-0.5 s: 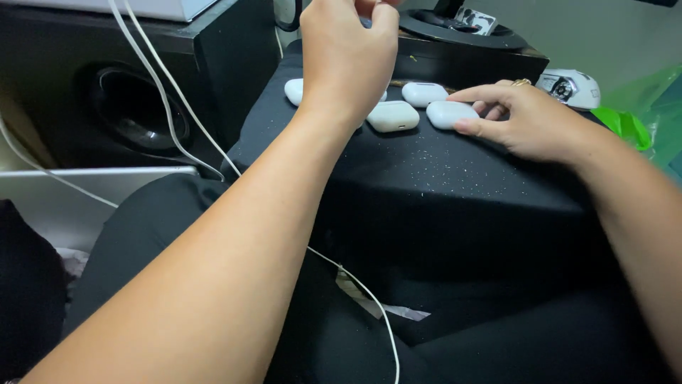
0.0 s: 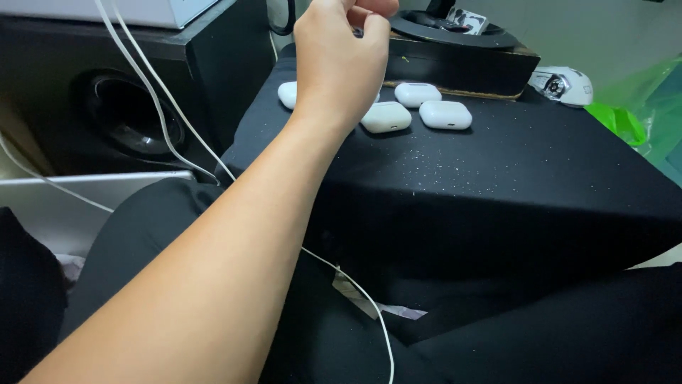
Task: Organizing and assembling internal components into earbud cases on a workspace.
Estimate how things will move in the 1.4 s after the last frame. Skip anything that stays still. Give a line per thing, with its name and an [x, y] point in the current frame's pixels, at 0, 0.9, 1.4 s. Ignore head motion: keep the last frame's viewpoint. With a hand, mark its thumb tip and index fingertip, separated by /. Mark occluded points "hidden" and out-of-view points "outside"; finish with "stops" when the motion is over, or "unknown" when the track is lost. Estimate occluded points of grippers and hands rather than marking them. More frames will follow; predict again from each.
white earbud case: [418, 95] [409, 94] [452, 104]
right hand: [529, 75]/[511, 48] [414, 79]/[397, 76] [463, 111]/[446, 89]

